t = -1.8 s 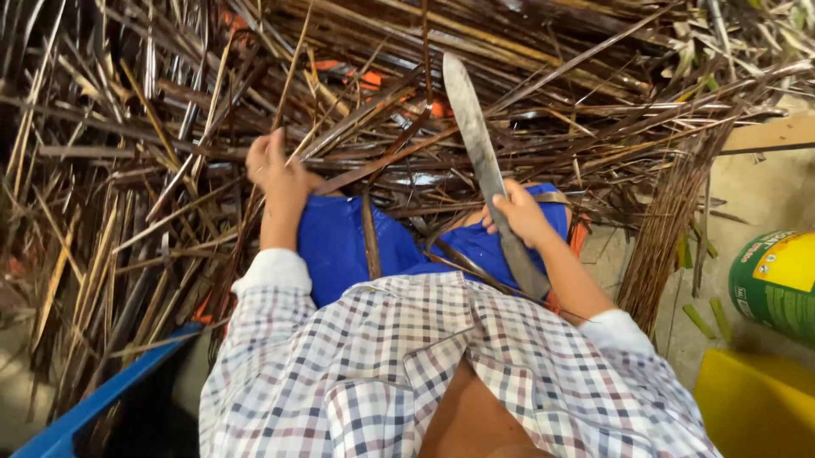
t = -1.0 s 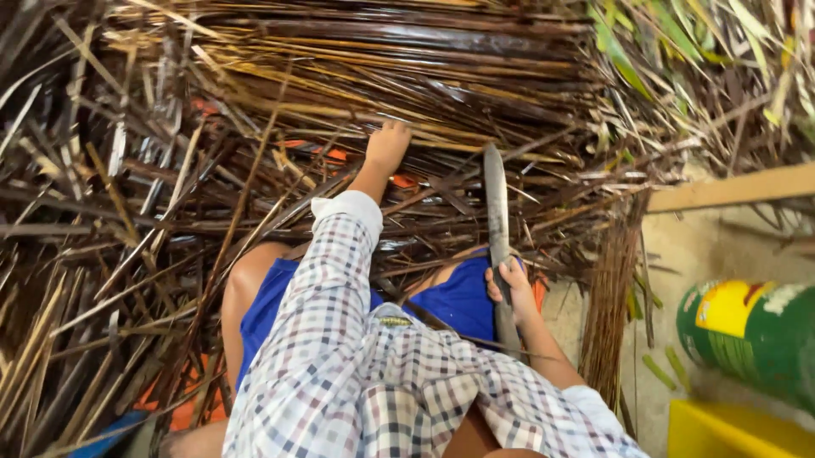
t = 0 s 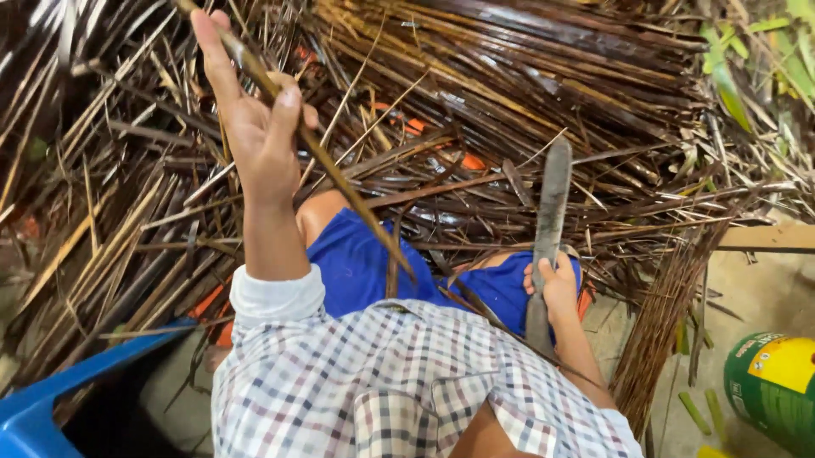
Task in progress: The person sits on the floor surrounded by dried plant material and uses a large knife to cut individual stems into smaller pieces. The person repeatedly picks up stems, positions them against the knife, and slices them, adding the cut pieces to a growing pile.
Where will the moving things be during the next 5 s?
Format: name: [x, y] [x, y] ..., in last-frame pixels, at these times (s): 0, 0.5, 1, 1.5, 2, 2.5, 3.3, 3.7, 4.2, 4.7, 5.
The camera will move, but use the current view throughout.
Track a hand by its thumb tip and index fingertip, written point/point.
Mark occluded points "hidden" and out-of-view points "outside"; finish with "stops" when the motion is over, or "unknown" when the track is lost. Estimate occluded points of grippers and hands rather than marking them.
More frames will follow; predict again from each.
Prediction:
large machete knife: [548, 248] [493, 256] [714, 206] [530, 225] [441, 238] [456, 220] [458, 205] [469, 184] [477, 199] [482, 210] [480, 208]
long dried palm leaflet: [287, 112] [404, 113] [463, 106] [575, 90] [672, 126] [659, 219] [612, 146] [558, 138] [551, 158] [575, 175] [587, 181]
left hand: [289, 82]/[195, 26] [433, 255]/[433, 241] [449, 237]/[443, 208] [478, 243]/[492, 232] [451, 248]/[459, 240] [457, 242]/[468, 234] [447, 233]/[459, 236] [476, 200]/[476, 202] [482, 198]/[487, 191] [468, 218]/[472, 233] [480, 213]/[487, 207]
right hand: [541, 259]/[540, 257] [493, 266]/[490, 257] [693, 216]/[707, 210] [520, 280]/[526, 264] [464, 278]/[457, 271] [475, 261]/[471, 253] [478, 252]/[490, 206] [489, 236]/[495, 185] [489, 234]/[504, 185] [497, 243]/[496, 196] [493, 249]/[501, 201]

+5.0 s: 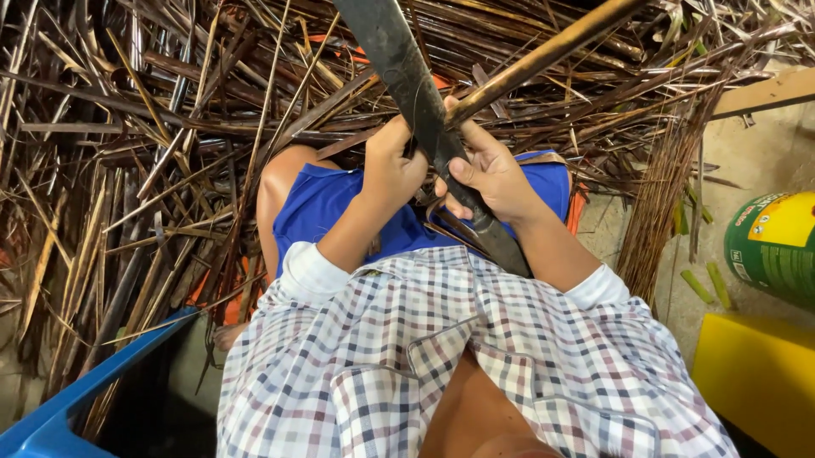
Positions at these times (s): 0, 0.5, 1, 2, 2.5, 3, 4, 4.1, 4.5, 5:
large machete knife: [428, 121] [424, 131] [426, 134] [542, 92] [545, 78] [591, 75] [413, 117] [405, 115] [418, 116] [411, 113]
long dried palm leaflet: [541, 57] [472, 57] [486, 71] [480, 113] [459, 119] [408, 129] [411, 34] [442, 37] [512, 60] [583, 74]
left hand: [430, 127]/[435, 118] [432, 127]/[427, 133] [433, 131]/[434, 142] [310, 200]/[320, 215] [266, 229]/[275, 246] [146, 233]/[156, 234] [390, 117]/[390, 91] [413, 120]/[414, 109] [417, 122]/[419, 115] [421, 125]/[426, 124]
right hand: [452, 164]/[449, 107] [442, 170]/[443, 112] [446, 171]/[447, 117] [541, 89]/[565, 49] [538, 84]/[567, 41] [584, 81]/[619, 44] [443, 164]/[441, 116] [435, 164]/[440, 97] [441, 162]/[441, 97] [444, 168]/[438, 107]

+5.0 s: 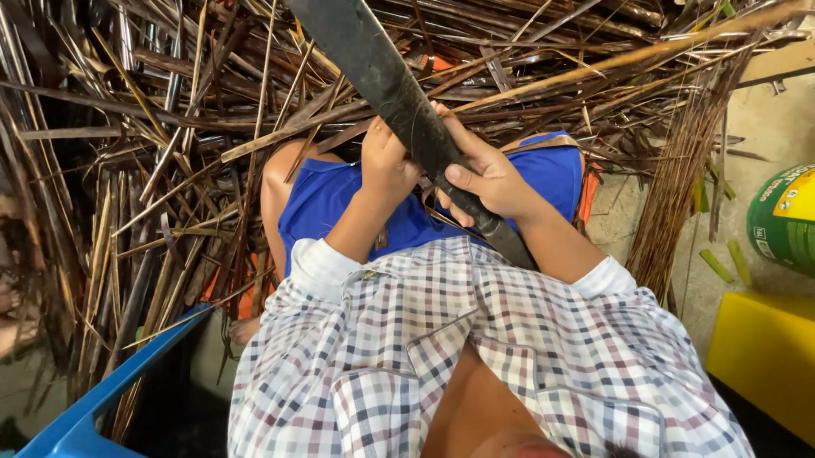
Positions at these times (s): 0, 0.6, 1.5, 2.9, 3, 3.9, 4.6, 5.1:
large machete knife: [410, 114] [433, 108] [436, 113] [498, 103] [513, 99] [544, 88] [566, 81] [590, 75]
long dried palm leaflet: [599, 64] [558, 50] [576, 52] [542, 60] [538, 70] [517, 83] [487, 106] [462, 116]
left hand: [422, 124]/[427, 122] [420, 136]/[426, 132] [418, 141]/[427, 137] [393, 156]/[406, 145] [389, 161]/[405, 149] [350, 174]/[355, 167] [292, 189]/[293, 188] [229, 209]/[241, 207]
right hand: [448, 171]/[440, 107] [467, 163]/[466, 99] [466, 169]/[465, 101] [502, 140]/[511, 72] [518, 134]/[531, 72] [542, 125]/[564, 58] [566, 111]/[593, 46] [588, 102]/[620, 39]

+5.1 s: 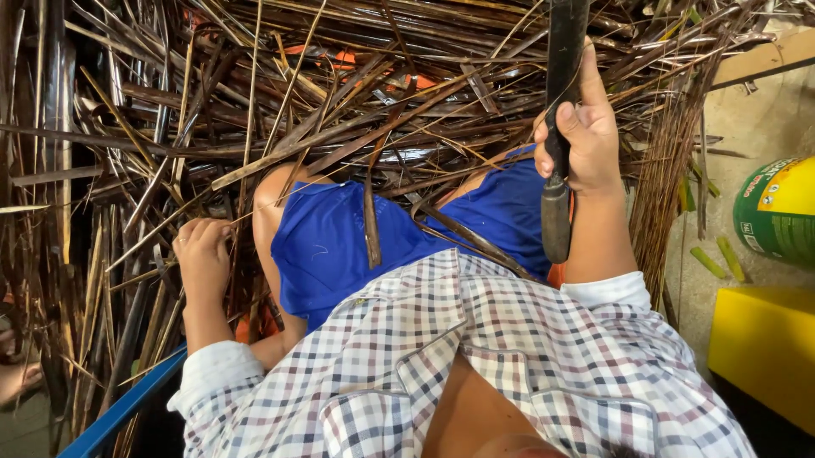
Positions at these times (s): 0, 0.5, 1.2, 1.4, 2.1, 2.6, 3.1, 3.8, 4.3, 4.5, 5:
large machete knife: [563, 83] [587, 76] [356, 143] [368, 138] [440, 116] [480, 98] [523, 81] [551, 67] [549, 66] [552, 62] [463, 92]
long dried palm leaflet: [446, 127] [407, 134] [413, 65] [427, 74] [476, 68] [448, 108] [431, 117] [425, 122] [394, 141] [387, 142] [397, 115]
left hand: [220, 230]/[232, 228] [163, 258]/[178, 256] [379, 145]/[377, 131] [398, 156]/[395, 152] [383, 175]/[390, 165] [345, 199]/[350, 193] [301, 218]/[307, 211] [253, 237]/[261, 232] [197, 266]/[206, 262] [187, 278]/[197, 273] [262, 195]/[260, 178]
right hand: [562, 108]/[589, 47] [583, 99]/[620, 35] [408, 198]/[407, 126] [412, 191]/[405, 124] [454, 155]/[457, 86] [484, 131]/[498, 56] [524, 111]/[553, 32] [546, 102]/[587, 21] [548, 101]/[585, 16] [546, 97]/[589, 10] [463, 137]/[490, 60]

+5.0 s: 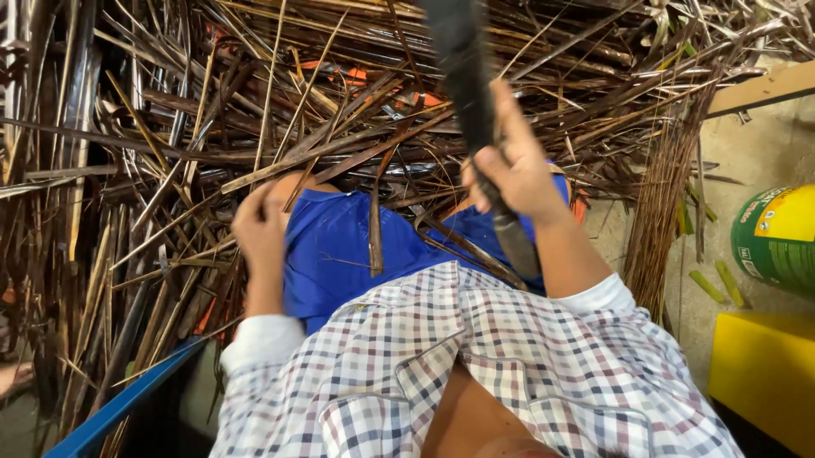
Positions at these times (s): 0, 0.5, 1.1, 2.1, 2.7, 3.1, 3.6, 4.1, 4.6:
large machete knife: [474, 108] [407, 147] [431, 134] [447, 150] [455, 114] [403, 144] [412, 146] [457, 123] [440, 135]
long dried palm leaflet: [407, 130] [360, 29] [406, 193] [436, 180] [434, 169] [404, 146] [398, 157] [383, 156] [381, 164]
left hand: [273, 201]/[272, 184] [421, 148]/[407, 135] [428, 177]/[415, 179] [382, 195]/[403, 182] [417, 184]/[421, 178] [399, 158]/[408, 154] [399, 158]/[418, 155] [378, 161]/[389, 160] [377, 170]/[389, 173]
right hand: [472, 150]/[500, 79] [437, 201]/[439, 150] [451, 190]/[449, 154] [462, 169]/[459, 177] [466, 159]/[468, 174] [439, 205]/[438, 138] [448, 194]/[431, 186] [475, 169]/[464, 156] [462, 176]/[450, 166]

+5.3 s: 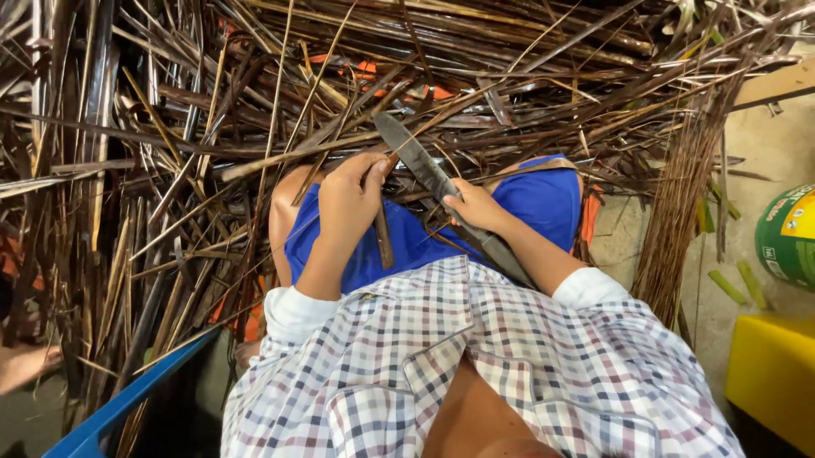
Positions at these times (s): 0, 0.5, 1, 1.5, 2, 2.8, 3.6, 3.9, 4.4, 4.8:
long dried palm leaflet: [395, 153] [470, 207] [689, 208] hidden hidden hidden hidden hidden hidden hidden
long dark brown palm leaflet: hidden hidden hidden hidden hidden outside outside outside outside [310, 1]
left hand: [382, 162]/[388, 160] [444, 196]/[444, 198] [358, 143]/[369, 138] [308, 173]/[301, 167] [299, 164]/[301, 165] [289, 155]/[295, 157] [302, 164]/[300, 156] [418, 162]/[443, 138] [376, 142]/[375, 128] [359, 140]/[367, 125]
right hand: [445, 197]/[445, 187] [475, 199]/[463, 175] [676, 309]/[666, 303] [662, 278]/[680, 276] [501, 46]/[497, 35] outside outside [423, 47]/[405, 58] [449, 176]/[460, 163] [440, 183]/[436, 177]

